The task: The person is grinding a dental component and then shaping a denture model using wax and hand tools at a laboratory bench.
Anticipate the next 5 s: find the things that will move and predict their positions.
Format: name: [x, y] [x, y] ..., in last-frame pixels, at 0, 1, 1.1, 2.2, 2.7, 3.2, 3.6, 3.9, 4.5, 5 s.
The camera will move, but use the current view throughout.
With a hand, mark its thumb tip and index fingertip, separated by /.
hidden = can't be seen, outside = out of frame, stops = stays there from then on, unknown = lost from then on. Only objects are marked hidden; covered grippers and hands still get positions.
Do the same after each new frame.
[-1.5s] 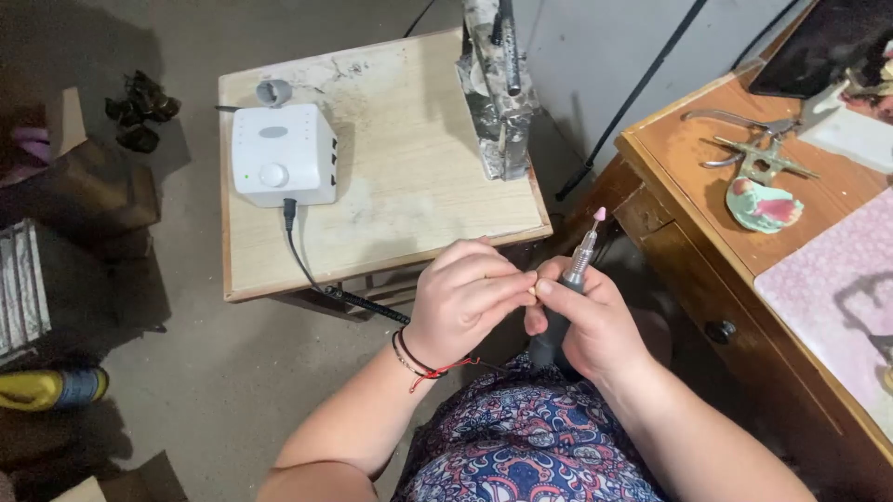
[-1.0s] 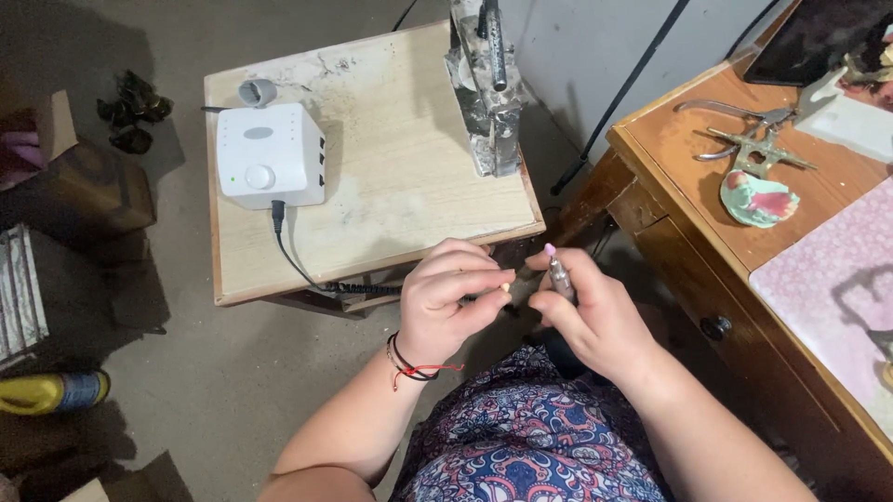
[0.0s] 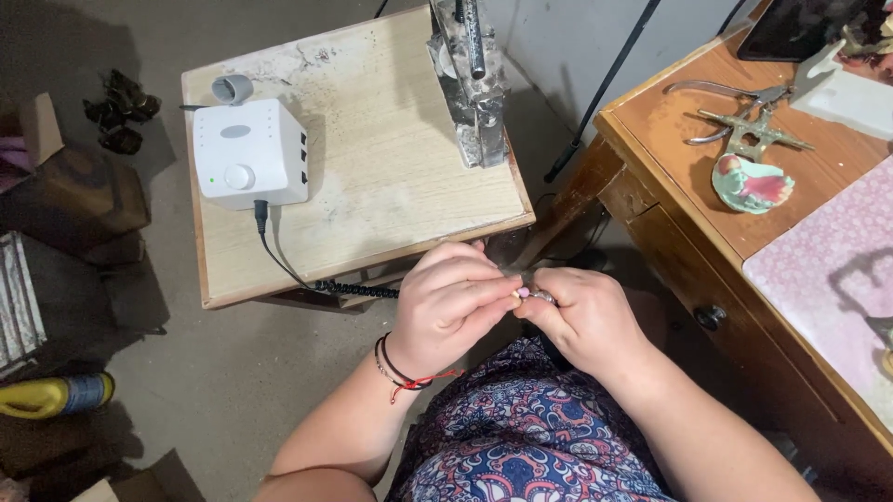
left hand: [516, 294]/[519, 283] [518, 283]/[521, 278] [518, 284]/[520, 278] [525, 286]/[526, 275] [524, 285]/[525, 275] [524, 287]/[529, 279] [525, 290]/[528, 285] [527, 289]/[528, 285] [534, 293]/[539, 285] [531, 290]/[535, 281]

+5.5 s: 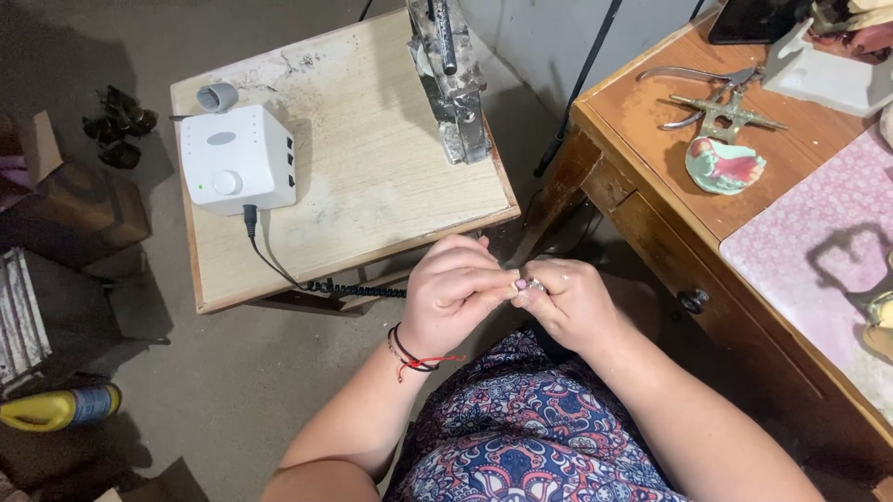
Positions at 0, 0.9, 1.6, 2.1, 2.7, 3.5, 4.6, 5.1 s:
rotary grinding handpiece: [540, 287] [545, 288] [554, 305] [556, 304] [565, 268] [544, 262] [345, 227] hidden
left hand: [516, 287]/[520, 275] [508, 280]/[517, 268] [511, 287]/[513, 278] [511, 284]/[512, 280] [343, 203]/[343, 208] [473, 313]/[473, 308] [474, 213]/[467, 207] outside
right hand: [512, 288]/[528, 299] [516, 280]/[526, 296] [512, 286]/[517, 295] [519, 289]/[520, 292] [534, 288]/[559, 255] [491, 288]/[520, 251] outside outside

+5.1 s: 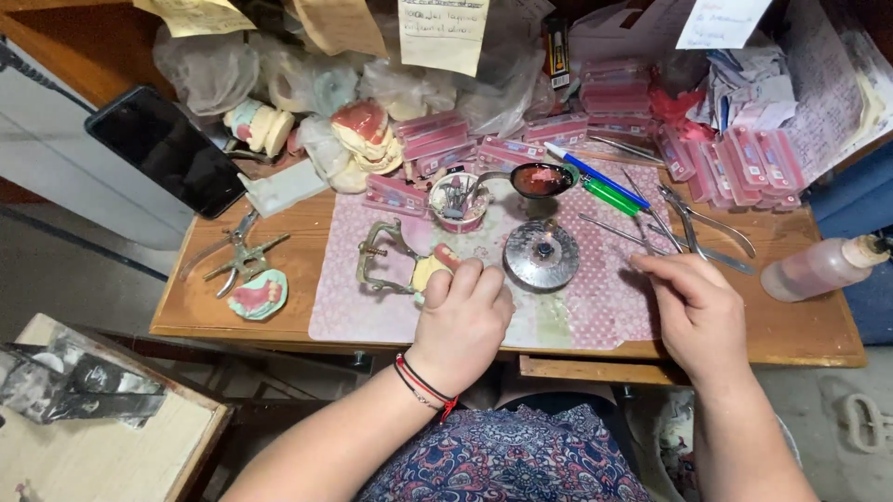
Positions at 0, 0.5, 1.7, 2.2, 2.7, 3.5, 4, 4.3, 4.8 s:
lower denture model on articulator frame: [410, 268] [410, 268] [474, 278] stops
metal wax spatula: [645, 266] [665, 295] [662, 243] [661, 276] [581, 329] [574, 346] [663, 270] [661, 246] [599, 329]
left hand: [499, 297]/[495, 303] [415, 335]/[423, 232] [446, 292]/[425, 254] [444, 300]/[420, 258] [453, 304]/[424, 261] stops
right hand: [659, 278]/[637, 264] [663, 283]/[636, 276] [661, 235]/[654, 233] [668, 270]/[652, 267] [582, 333]/[570, 321] [571, 351]/[561, 341] [667, 260]/[653, 255] [661, 238]/[651, 232] [592, 329]/[579, 315]

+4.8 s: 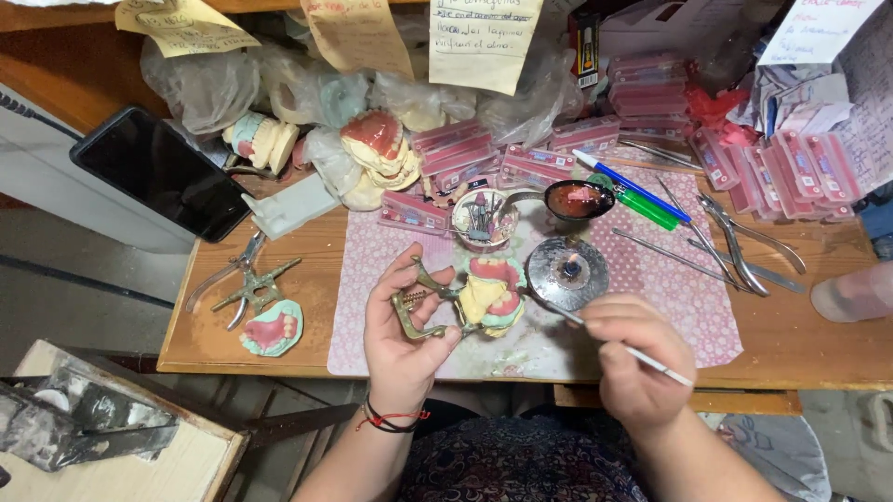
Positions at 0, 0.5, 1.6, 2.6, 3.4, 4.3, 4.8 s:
metal wax spatula: [614, 342] [585, 353] [686, 283] [676, 290] hidden hidden hidden
right hand: [607, 343]/[591, 327] [579, 364]/[566, 343] [683, 277]/[670, 268] [673, 295]/[670, 287] [597, 301]/[598, 281] [597, 300]/[601, 291] [588, 303]/[587, 280]

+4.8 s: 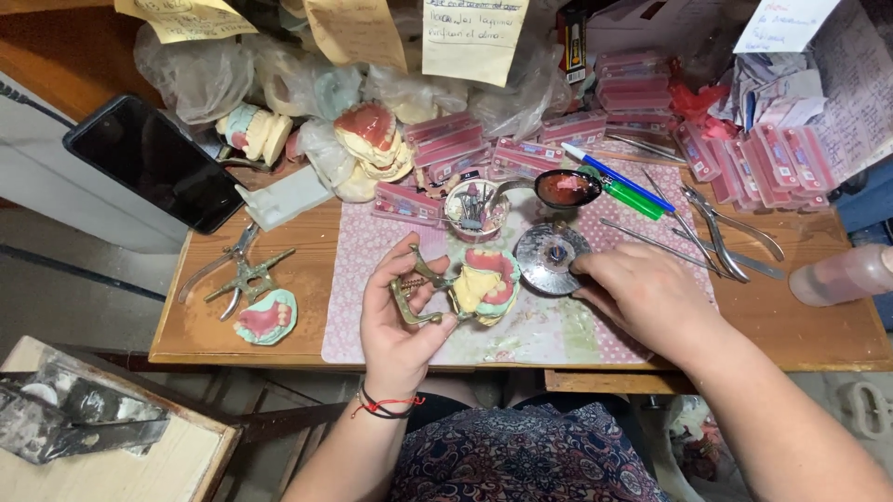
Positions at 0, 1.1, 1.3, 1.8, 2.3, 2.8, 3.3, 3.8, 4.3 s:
small artificial tooth: hidden hidden hidden hidden hidden [530, 306] [491, 317] stops
lower denture model on articulator frame: [462, 286] [460, 288] [455, 285] [442, 285] [451, 288] [453, 298] stops
left hand: [458, 318]/[412, 265] [452, 322]/[414, 266] [444, 312]/[408, 264] [429, 312]/[392, 257] [437, 310]/[405, 255] [440, 324]/[415, 265] [442, 326]/[419, 268] stops
right hand: [580, 291]/[579, 268] [621, 173]/[606, 133] [654, 206]/[644, 191] [534, 322]/[526, 307] [561, 315]/[549, 307] [528, 319]/[526, 296] [498, 326]/[500, 309] stops

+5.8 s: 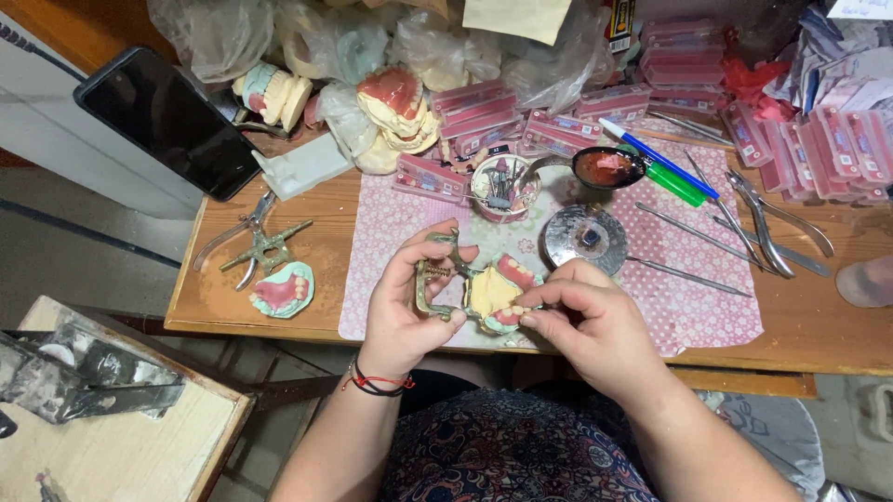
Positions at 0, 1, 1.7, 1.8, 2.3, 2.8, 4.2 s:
lower denture model on articulator frame: [479, 290] [451, 341] [508, 315] [508, 317] [484, 313] [412, 282] [447, 349]
upper denture model on articulator arm: [280, 280] [280, 280] [284, 292] [294, 286] [281, 288] [309, 327] [396, 253]
left hand: [468, 314]/[447, 255] [414, 309]/[431, 235] [327, 314]/[212, 296] [339, 307]/[228, 287] [301, 319]/[228, 288] [332, 379]/[242, 329] [414, 273]/[408, 208]
right hand: [522, 315]/[523, 300] [509, 288]/[479, 263] [548, 250]/[522, 271] [546, 255]/[520, 271] [506, 254]/[487, 265] [440, 226]/[429, 240] [477, 260]/[420, 258]

